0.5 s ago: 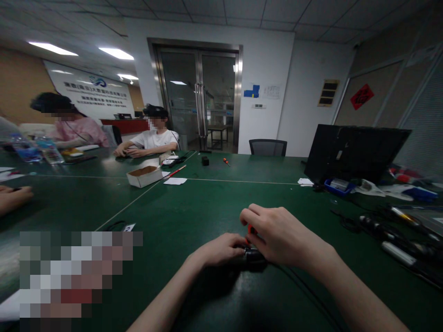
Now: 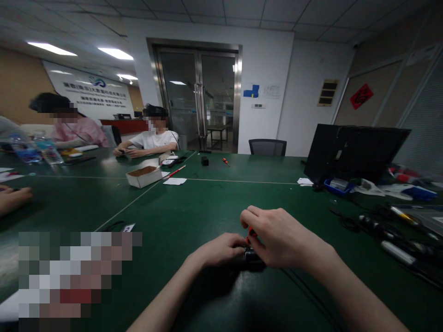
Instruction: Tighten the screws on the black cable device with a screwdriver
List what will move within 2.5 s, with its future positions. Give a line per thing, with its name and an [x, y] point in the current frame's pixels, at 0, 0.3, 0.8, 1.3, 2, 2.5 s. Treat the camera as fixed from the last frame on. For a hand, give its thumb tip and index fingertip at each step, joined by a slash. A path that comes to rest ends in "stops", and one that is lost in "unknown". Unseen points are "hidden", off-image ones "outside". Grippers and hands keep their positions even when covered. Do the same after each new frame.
right hand: [251, 237]/[247, 233] [240, 237]/[250, 230] [249, 233]/[246, 230] stops

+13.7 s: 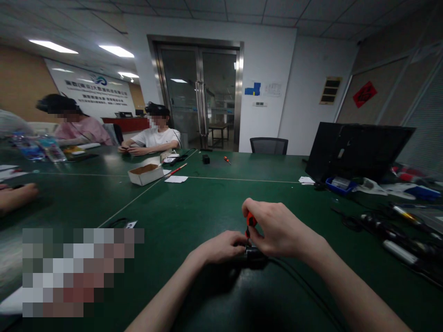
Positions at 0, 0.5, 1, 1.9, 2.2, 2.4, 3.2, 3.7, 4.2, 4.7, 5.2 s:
right hand: [252, 230]/[246, 222] [242, 214]/[241, 213] [243, 229]/[242, 221] [241, 228]/[244, 223] [248, 233]/[244, 231] [235, 239]/[242, 240] [246, 228]/[243, 222] [236, 238]/[239, 240] [240, 224]/[248, 221] [246, 234]/[239, 228] [236, 227]/[243, 219]

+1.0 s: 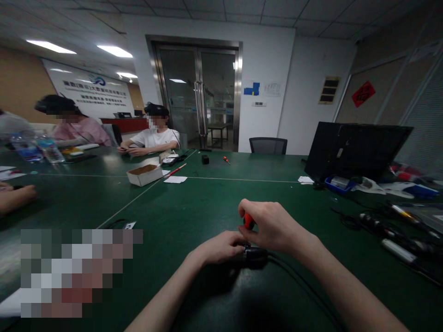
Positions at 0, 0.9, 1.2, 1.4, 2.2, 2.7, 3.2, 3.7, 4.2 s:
right hand: [242, 229]/[241, 221] [240, 228]/[243, 223] [247, 233]/[243, 231] [234, 239]/[241, 240] [245, 228]/[242, 222] [235, 238]/[238, 240] [239, 224]/[248, 221] [245, 234]/[238, 228] [235, 227]/[242, 219]

